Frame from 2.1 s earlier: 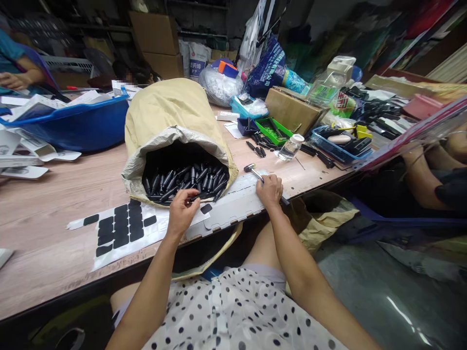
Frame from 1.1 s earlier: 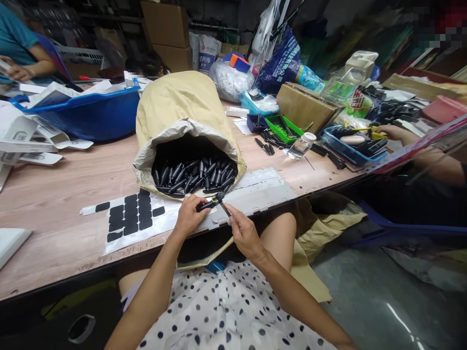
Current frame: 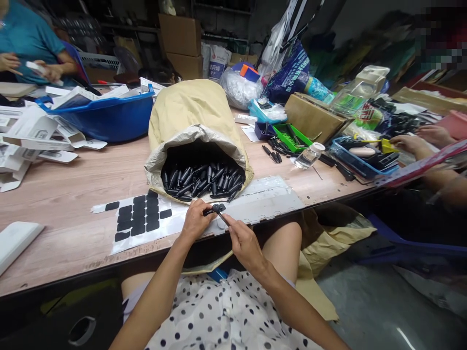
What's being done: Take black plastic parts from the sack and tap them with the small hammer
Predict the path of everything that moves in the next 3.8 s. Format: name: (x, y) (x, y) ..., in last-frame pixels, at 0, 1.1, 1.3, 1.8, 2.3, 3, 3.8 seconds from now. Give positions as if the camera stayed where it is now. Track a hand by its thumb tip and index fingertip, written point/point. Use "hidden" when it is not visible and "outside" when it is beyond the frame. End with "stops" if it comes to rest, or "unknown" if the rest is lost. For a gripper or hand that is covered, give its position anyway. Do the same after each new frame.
small hammer: (227, 223) (247, 201) (248, 204) (252, 208) (252, 207) (251, 206) (238, 216)
black plastic part: hidden hidden hidden hidden (182, 190) (215, 207) (215, 208)
right hand: (231, 227)/(220, 212) (244, 202)/(235, 203) (248, 206)/(240, 206) (252, 212)/(248, 212) (251, 212)/(246, 211) (251, 211)/(246, 210) (239, 217)/(227, 203)

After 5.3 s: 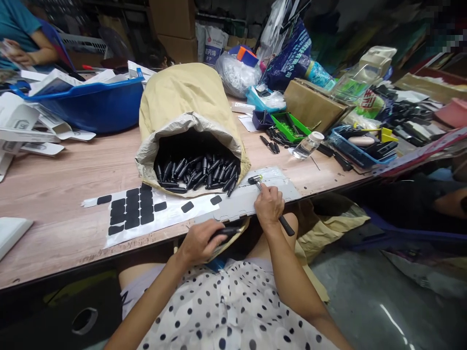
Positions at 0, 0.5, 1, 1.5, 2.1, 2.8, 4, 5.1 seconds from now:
small hammer: (269, 200) (268, 200) (268, 201) (268, 201) (241, 209) (234, 207) (271, 193) (270, 194)
black plastic part: hidden hidden (178, 189) (212, 200) (212, 202) (213, 201) hidden hidden
left hand: (220, 231)/(224, 228) (207, 248)/(208, 246) (179, 191)/(183, 187) (210, 201)/(212, 197) (213, 205)/(213, 202) (213, 205)/(214, 202) (205, 243)/(202, 250) (209, 197)/(203, 195)
right hand: (262, 192)/(258, 184) (259, 192)/(258, 184) (261, 191)/(259, 184) (260, 191)/(258, 184) (242, 206)/(233, 199) (236, 206)/(227, 197) (265, 184)/(263, 177) (264, 184)/(262, 178)

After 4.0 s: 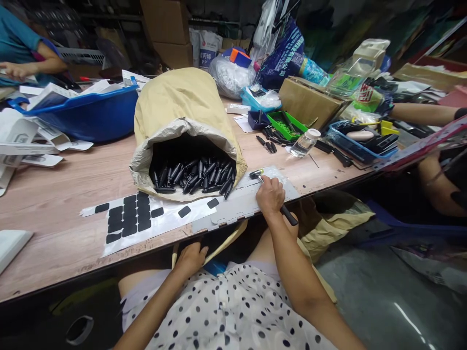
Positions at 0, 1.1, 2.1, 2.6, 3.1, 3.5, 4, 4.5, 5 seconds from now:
small hammer: (271, 193) (269, 194) (270, 194) (272, 188) (233, 212) (229, 214) (232, 209) (222, 217) (270, 195)
black plastic part: hidden (206, 199) (195, 196) (207, 205) (208, 204) (207, 206) (210, 204) (206, 206) (207, 199)
left hand: (205, 246)/(202, 254) (206, 201)/(201, 198) (204, 197)/(197, 196) (208, 208)/(207, 202) (207, 209)/(210, 205) (209, 208)/(209, 206) (210, 208)/(211, 206) (209, 209)/(209, 208) (203, 199)/(204, 210)
right hand: (263, 184)/(261, 178) (263, 184)/(261, 178) (262, 184)/(261, 177) (266, 183)/(262, 176) (232, 208)/(221, 200) (229, 211)/(217, 202) (230, 208)/(218, 198) (224, 213)/(212, 202) (261, 186)/(256, 178)

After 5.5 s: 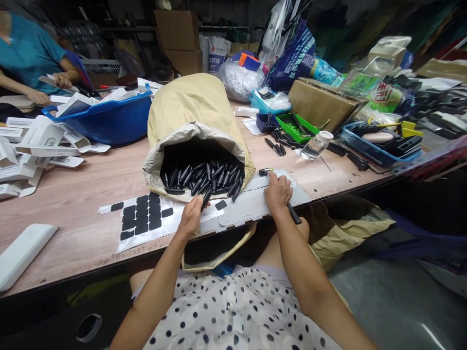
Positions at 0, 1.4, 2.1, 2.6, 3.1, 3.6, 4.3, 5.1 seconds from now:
small hammer: (278, 192) (277, 191) (276, 191) (279, 188) (238, 215) (236, 216) (281, 190) (278, 192)
left hand: (202, 194)/(207, 206) (182, 191)/(184, 191) (220, 207)/(223, 204) (217, 209)/(218, 205) (218, 209)/(220, 205) (217, 209)/(220, 205) (213, 200)/(213, 211) (219, 233)/(216, 233)
right hand: (272, 181)/(268, 175) (270, 181)/(268, 174) (270, 181)/(267, 174) (276, 186)/(272, 180) (242, 217)/(229, 205) (239, 217)/(228, 204) (275, 185)/(272, 179) (272, 186)/(271, 179)

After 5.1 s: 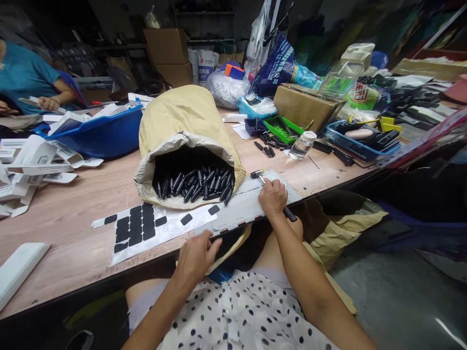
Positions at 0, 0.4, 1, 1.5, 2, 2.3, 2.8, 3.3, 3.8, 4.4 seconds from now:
small hammer: (271, 193) (271, 193) (271, 193) (271, 194) (257, 192) (235, 215) (226, 222) (274, 192) stops
black plastic part: hidden (204, 189) (195, 210) (211, 209) (210, 211) (211, 211) (210, 211) (213, 210) (209, 207) hidden
left hand: (215, 238)/(212, 239) (204, 194)/(202, 195) (198, 207)/(196, 208) (213, 213)/(214, 199) (213, 214)/(213, 210) (213, 214)/(216, 211) (214, 215)/(216, 213) (211, 208)/(214, 213) (206, 204)/(205, 217) (209, 255)/(210, 258)
right hand: (265, 187)/(263, 180) (265, 186)/(263, 180) (265, 187)/(263, 180) (264, 187)/(263, 180) (256, 192)/(249, 183) (235, 217)/(224, 205) (229, 224)/(217, 212) (269, 187)/(263, 181) (265, 184)/(263, 177) (266, 184)/(264, 178)

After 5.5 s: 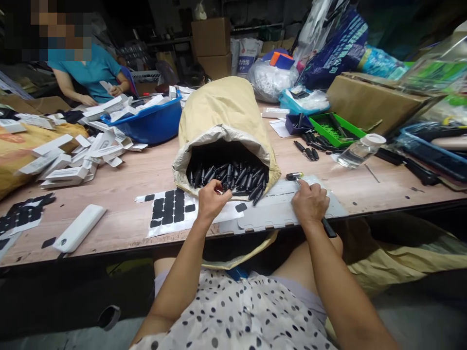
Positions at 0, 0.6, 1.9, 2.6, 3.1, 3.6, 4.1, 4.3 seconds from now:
black plastic part: (220, 190) (235, 207) (235, 205) (239, 208) hidden hidden hidden hidden
black plastic part: hidden hidden hidden hidden hidden hidden (223, 194) (237, 206)
left hand: (228, 191)/(224, 190) (236, 208)/(238, 204) (234, 203)/(236, 208) (236, 205)/(237, 214) (227, 245)/(228, 246) (239, 217)/(237, 222) (227, 199)/(225, 196) (235, 211)/(236, 208)

